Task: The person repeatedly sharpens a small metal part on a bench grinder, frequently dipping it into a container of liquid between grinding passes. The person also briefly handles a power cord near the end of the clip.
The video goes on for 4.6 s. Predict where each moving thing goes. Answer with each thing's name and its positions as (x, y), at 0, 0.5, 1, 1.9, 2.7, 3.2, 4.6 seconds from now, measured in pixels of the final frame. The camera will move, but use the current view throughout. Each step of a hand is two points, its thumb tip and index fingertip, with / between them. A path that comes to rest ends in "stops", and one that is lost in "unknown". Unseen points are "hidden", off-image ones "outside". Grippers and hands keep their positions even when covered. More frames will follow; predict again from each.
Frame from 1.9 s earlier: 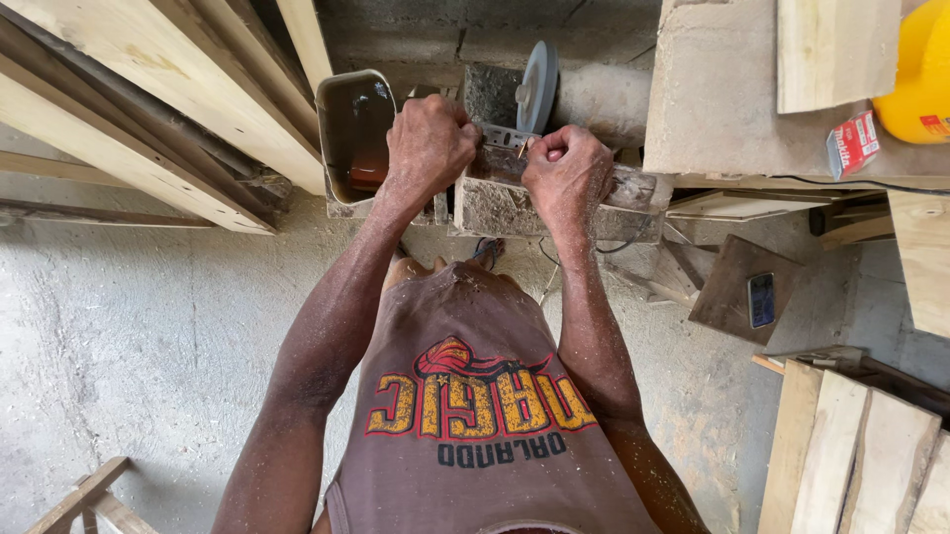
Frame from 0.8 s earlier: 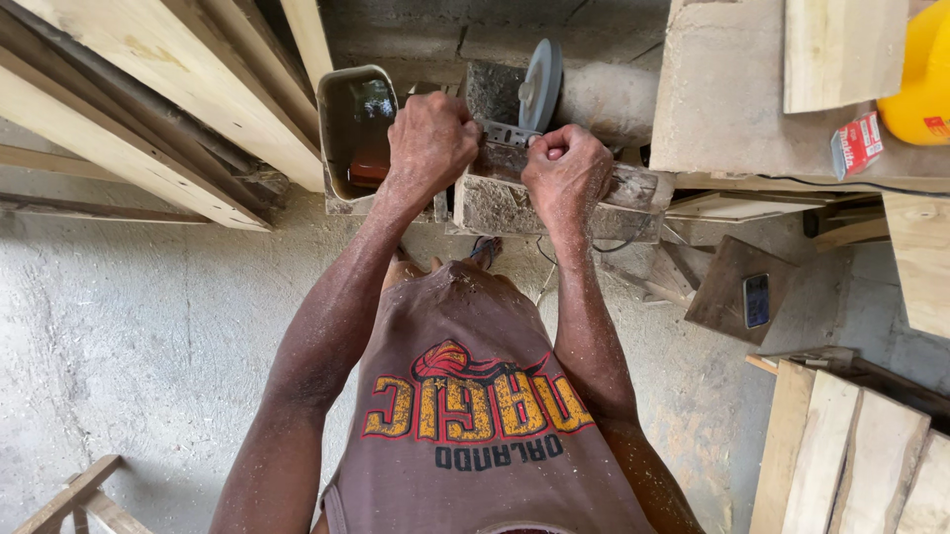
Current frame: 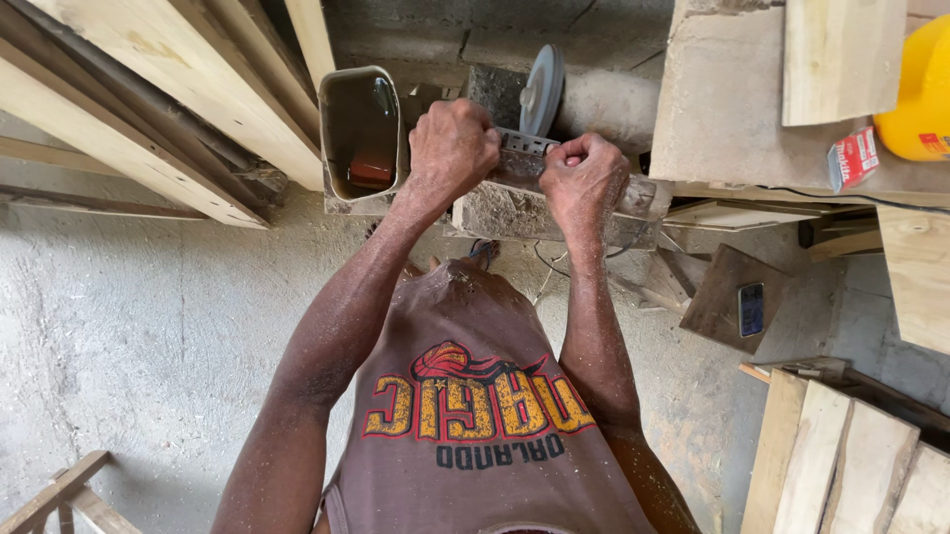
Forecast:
small slotted metal planer blade: (525, 144) (525, 143) (559, 153) (547, 150) (517, 142) (553, 151) (567, 156)
left hand: (483, 127)/(483, 131) (483, 128)/(482, 131) (518, 137)/(513, 136) (506, 132)/(503, 135) (477, 126)/(476, 129) (512, 132)/(508, 133) (522, 138)/(518, 136)
right hand: (564, 152)/(564, 156) (564, 153)/(566, 158) (591, 164)/(593, 167) (585, 156)/(587, 162) (559, 152)/(558, 156) (590, 157)/(590, 163) (599, 170)/(600, 175)

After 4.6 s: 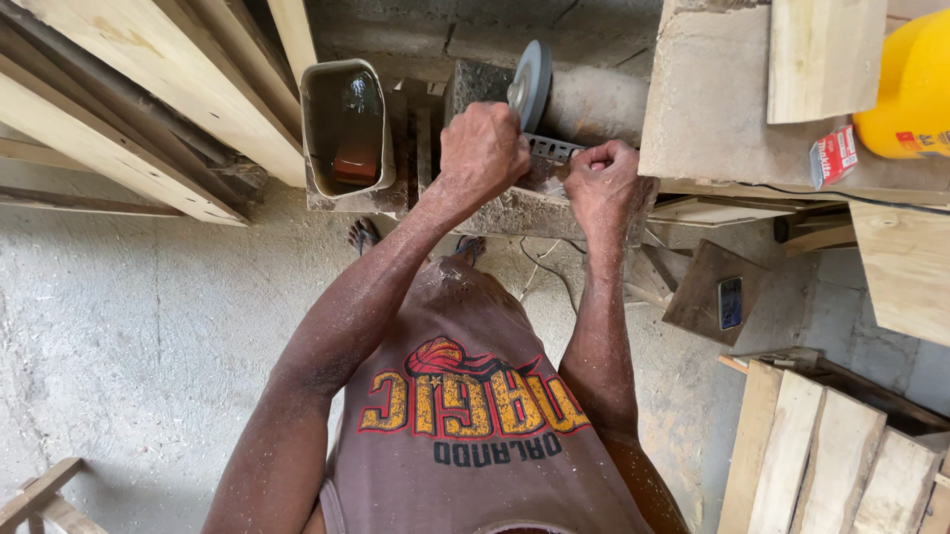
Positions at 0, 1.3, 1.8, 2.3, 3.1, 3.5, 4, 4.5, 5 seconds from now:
small slotted metal planer blade: (552, 148) (549, 148) (508, 136) (441, 125) (368, 111) (334, 105) (358, 138) (360, 142) (367, 132)
left hand: (507, 130)/(504, 129) (507, 131)/(503, 129) (464, 119)/(466, 121) (406, 147)/(399, 155) (319, 207)/(321, 205) (315, 159)/(310, 140) (341, 148)/(348, 140) (326, 151)/(340, 136) (330, 142)/(338, 130)
right hand: (584, 163)/(585, 168) (582, 158)/(583, 162) (548, 145)/(546, 150) (461, 117)/(472, 115) (336, 112)/(337, 100) (334, 101)/(333, 93) (375, 144)/(370, 125) (382, 143)/(379, 127) (393, 131)/(393, 120)

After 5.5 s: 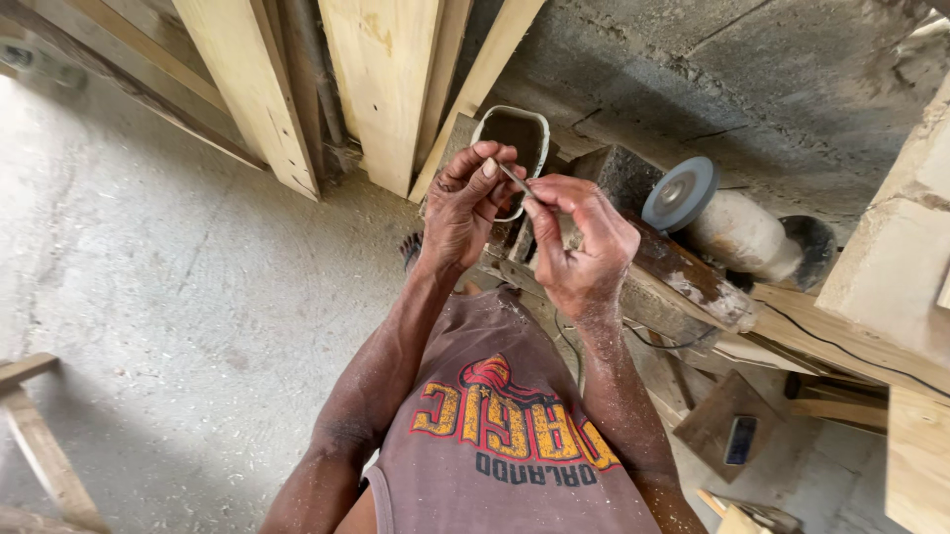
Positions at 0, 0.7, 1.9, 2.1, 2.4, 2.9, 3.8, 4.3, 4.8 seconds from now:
small slotted metal planer blade: (515, 179) (501, 158) (498, 144) (494, 145) (487, 146) (585, 228) (641, 241) (637, 240) (623, 229)
left hand: (487, 168)/(493, 153) (487, 147)/(498, 132) (461, 195)/(466, 185) (461, 190)/(466, 181) (466, 173)/(465, 151) (578, 222)/(580, 211) (625, 227)/(615, 220) (620, 224)/(608, 219) (603, 210)/(593, 208)
right hand: (532, 197)/(542, 189) (503, 194)/(522, 191) (497, 142)/(500, 149) (496, 157)/(501, 146) (488, 151)/(493, 137) (597, 222)/(581, 238) (662, 250)/(665, 248) (658, 254)/(665, 256) (649, 247)/(651, 257)

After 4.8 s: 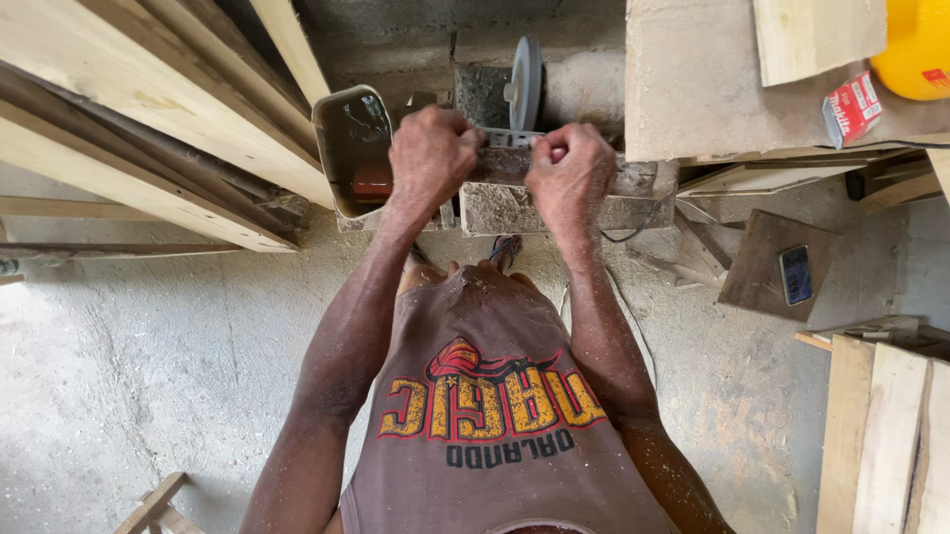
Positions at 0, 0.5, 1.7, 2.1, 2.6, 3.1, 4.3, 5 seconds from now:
small slotted metal planer blade: (509, 138) (548, 144) (552, 145) (509, 138) (545, 142) (522, 140) stops
left hand: (476, 132)/(468, 134) (508, 130)/(504, 133) (505, 132)/(503, 133) (471, 130)/(466, 128) (501, 131)/(497, 133) (478, 130)/(477, 129) (483, 130)/(481, 131) (486, 131)/(483, 132)
right hand: (547, 141)/(552, 150) (582, 147)/(588, 155) (585, 149)/(587, 155) (550, 139)/(553, 144) (580, 144)/(585, 150) (561, 144)/(561, 151) (563, 143)/(565, 147) (568, 142)/(571, 147)

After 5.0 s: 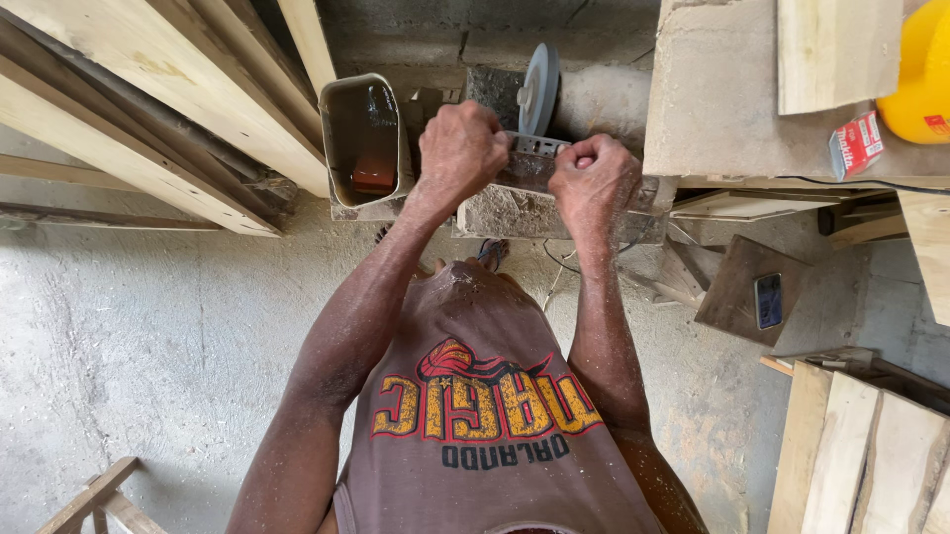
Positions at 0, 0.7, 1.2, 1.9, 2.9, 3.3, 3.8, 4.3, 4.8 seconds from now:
small slotted metal planer blade: (536, 145) (523, 141) (536, 142) (531, 140) (559, 150) (516, 139) (534, 144) (541, 146) (512, 139)
left hand: (495, 132)/(492, 133) (483, 129)/(482, 127) (495, 127)/(492, 128) (489, 126)/(488, 126) (517, 136)/(512, 135) (475, 126)/(475, 127) (491, 130)/(489, 132) (498, 131)/(496, 132) (471, 129)/(470, 126)
right hand: (575, 151)/(577, 157) (563, 149)/(561, 153) (576, 148)/(577, 153) (569, 148)/(568, 153) (591, 162)/(591, 167) (557, 150)/(556, 154) (573, 152)/(573, 156) (578, 154)/(579, 159) (552, 150)/(554, 156)

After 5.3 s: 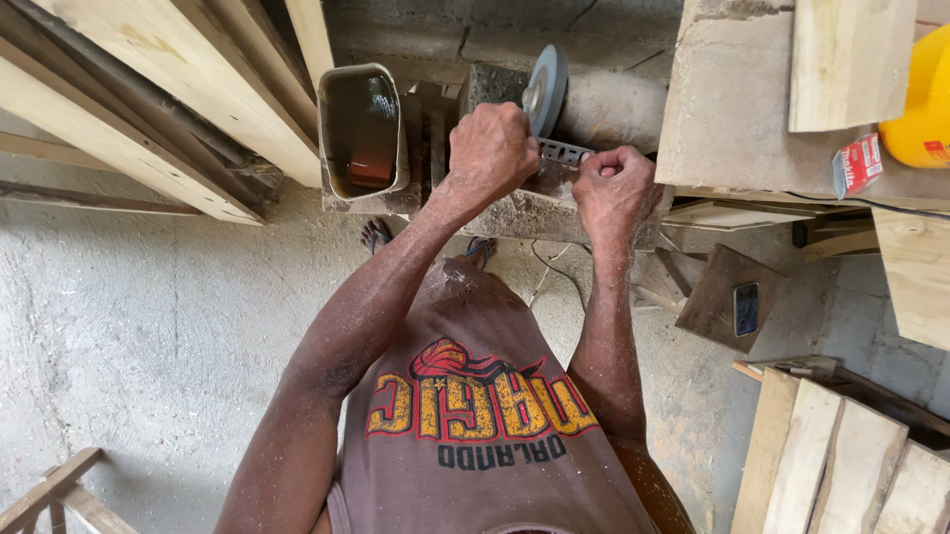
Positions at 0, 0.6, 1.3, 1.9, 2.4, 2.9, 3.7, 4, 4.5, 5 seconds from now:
small slotted metal planer blade: (561, 151) (503, 134) (429, 127) (371, 122) (369, 125) (373, 136) (370, 139) (346, 139) (323, 130) (321, 120)
left hand: (520, 134)/(515, 134) (469, 124)/(461, 122) (364, 210)/(364, 210) (345, 151)/(339, 133) (350, 135)/(359, 129) (350, 147)/(362, 144) (344, 147)/(336, 134) (336, 137)/(333, 119) (329, 125)/(332, 102) (308, 119)/(310, 104)
right hand: (593, 163)/(593, 168) (541, 139)/(548, 148) (350, 95)/(352, 83) (374, 109)/(366, 112) (388, 129)/(387, 113) (392, 137)/(390, 120) (388, 141)/(380, 122) (348, 159)/(353, 145) (313, 167)/(320, 157) (330, 150)/(340, 136)

